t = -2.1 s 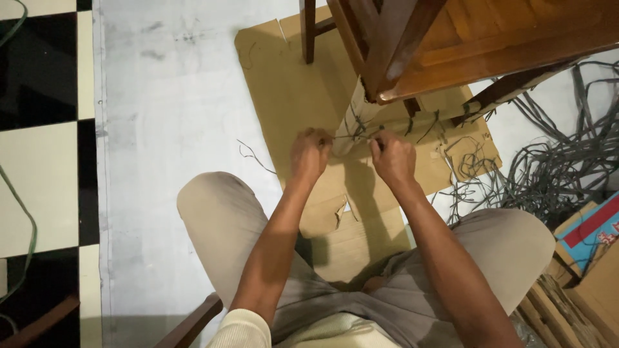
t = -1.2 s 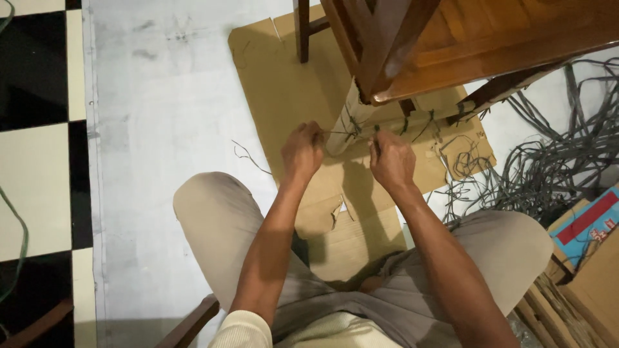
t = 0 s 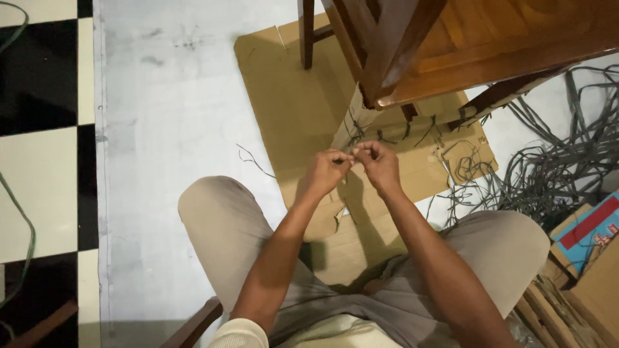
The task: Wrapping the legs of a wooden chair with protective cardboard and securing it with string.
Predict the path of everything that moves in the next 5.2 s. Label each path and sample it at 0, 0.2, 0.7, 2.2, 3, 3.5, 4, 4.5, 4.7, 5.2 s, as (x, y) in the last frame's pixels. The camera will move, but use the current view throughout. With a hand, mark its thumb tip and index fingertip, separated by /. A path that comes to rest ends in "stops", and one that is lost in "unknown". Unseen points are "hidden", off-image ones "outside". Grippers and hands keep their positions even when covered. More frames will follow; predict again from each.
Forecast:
dark string piece: (353, 147) (354, 148) (350, 144) (353, 141) (355, 140) (357, 139) (355, 135) (343, 127) stops
left hand: (351, 163)/(349, 159) (347, 159)/(346, 159) (334, 140)/(336, 137) (344, 149)/(344, 143) (343, 145)/(341, 143) (345, 148)/(342, 144) (345, 150)/(342, 149) (359, 176)/(361, 176) (372, 184)/(373, 181) (396, 199)/(394, 198)
right hand: (358, 151)/(357, 148) (357, 150)/(354, 148) (353, 150)/(353, 145) (355, 152)/(352, 145) (365, 142)/(365, 145) (366, 140)/(366, 144) (384, 134)/(383, 134) (389, 137)/(385, 118) (400, 144)/(399, 129) (434, 179)/(432, 169)

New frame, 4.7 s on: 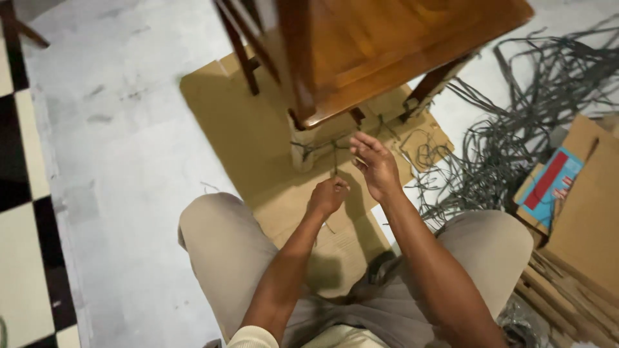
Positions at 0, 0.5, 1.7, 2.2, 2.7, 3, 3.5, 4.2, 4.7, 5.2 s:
dark string piece: hidden hidden hidden (484, 204) (491, 188) (450, 178) (380, 171) (334, 186) (305, 186) (312, 177)
left hand: (347, 190)/(347, 187) (373, 199)/(371, 198) (378, 223)/(377, 205) (380, 222)/(379, 203) (379, 224)/(379, 205) (395, 194)/(391, 185) (369, 161)/(373, 163) (311, 161)/(316, 167) (296, 169)/(302, 173) (277, 157)/(285, 158)
right hand: (362, 148)/(358, 135) (402, 173)/(399, 164) (459, 192)/(465, 191) (487, 204)/(491, 201) (494, 186)/(496, 183) (458, 174)/(457, 175) (393, 177)/(390, 177) (351, 179)/(358, 187) (307, 188)/(303, 186) (327, 178)/(330, 183)

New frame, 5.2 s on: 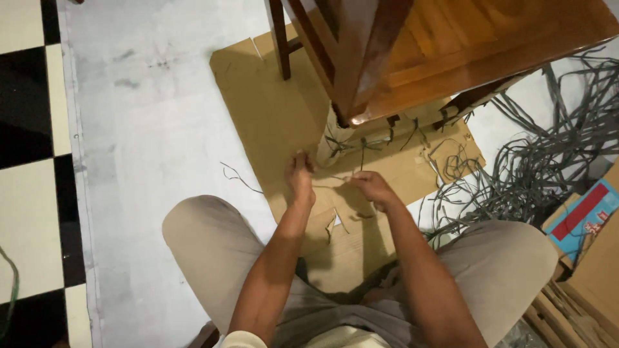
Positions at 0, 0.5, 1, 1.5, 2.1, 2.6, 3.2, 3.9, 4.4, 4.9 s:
dark string piece: (331, 178) (374, 146) (336, 137) (343, 144) (354, 149) (345, 155) (347, 154) (340, 156) stops
left hand: (299, 152)/(307, 155) (326, 126)/(329, 124) (326, 128)/(328, 125) (319, 141)/(321, 143) (322, 141)/(324, 139) (331, 151)/(337, 152) (329, 151)/(337, 150) (331, 153)/(333, 151) (338, 158)/(339, 159) (340, 159)/(340, 159)
right hand: (346, 181)/(349, 186) (384, 139)/(384, 146) (357, 143)/(353, 143) (365, 151)/(363, 144) (375, 140)/(382, 143) (350, 157)/(350, 163) (372, 154)/(368, 155) (344, 163)/(341, 163) (340, 165)/(336, 167) (341, 172)/(340, 168)

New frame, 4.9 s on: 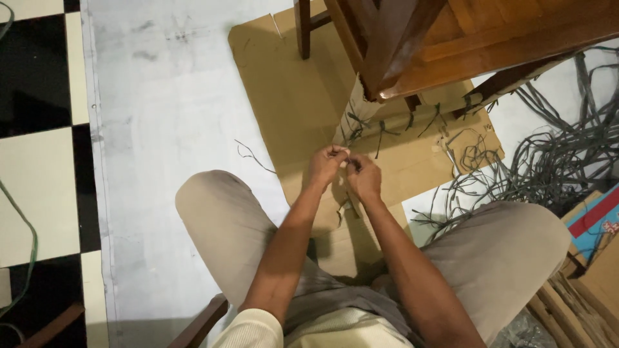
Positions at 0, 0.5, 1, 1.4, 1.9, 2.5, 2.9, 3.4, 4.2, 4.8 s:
right hand: (347, 164)/(346, 160) (351, 147)/(354, 150) (351, 149)/(354, 150) (348, 156)/(349, 152) (349, 161)/(349, 159) (349, 147)/(346, 155) (351, 151)/(353, 152) (348, 153)/(346, 147) (349, 156)/(350, 153) (352, 153)/(352, 153)

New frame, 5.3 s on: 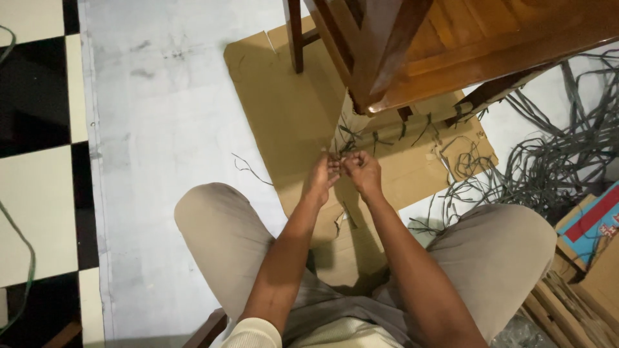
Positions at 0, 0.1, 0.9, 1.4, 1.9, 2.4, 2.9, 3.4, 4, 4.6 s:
left hand: (323, 152)/(335, 158) (326, 152)/(336, 157) (330, 161)/(330, 159) (322, 152)/(321, 149) (317, 144)/(316, 143) (329, 158)/(333, 152) (330, 166)/(336, 161) (331, 150)/(332, 157) (334, 153)/(334, 151) (335, 155)/(335, 152)
right hand: (346, 159)/(349, 160) (347, 158)/(346, 159) (343, 164)/(342, 157) (355, 155)/(358, 153) (362, 151)/(364, 149) (356, 159)/(354, 157) (348, 161)/(346, 155) (344, 158)/(345, 156) stops

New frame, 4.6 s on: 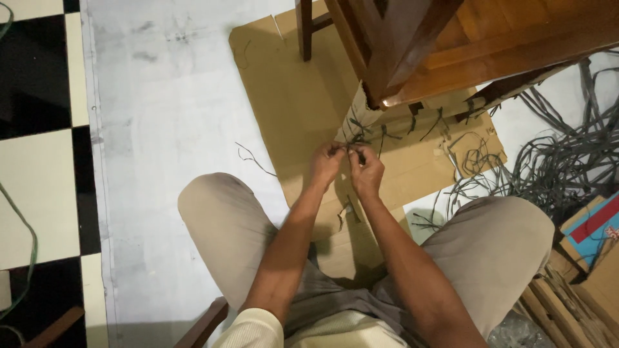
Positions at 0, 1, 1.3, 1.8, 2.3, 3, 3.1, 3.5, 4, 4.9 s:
left hand: (343, 150)/(343, 147) (342, 151)/(341, 144) (339, 151)/(342, 144) (335, 150)/(336, 142) (339, 151)/(340, 145) (344, 150)/(339, 138) (343, 152)/(340, 142) (353, 165)/(352, 163) (389, 180)/(384, 178) (408, 198)/(404, 196)
right hand: (353, 151)/(353, 148) (351, 153)/(348, 147) (349, 153)/(348, 148) (359, 151)/(361, 153) (362, 153)/(364, 155) (377, 141)/(375, 138) (380, 141)/(377, 138) (387, 153)/(385, 150) (409, 179)/(404, 177) (468, 207)/(469, 206)

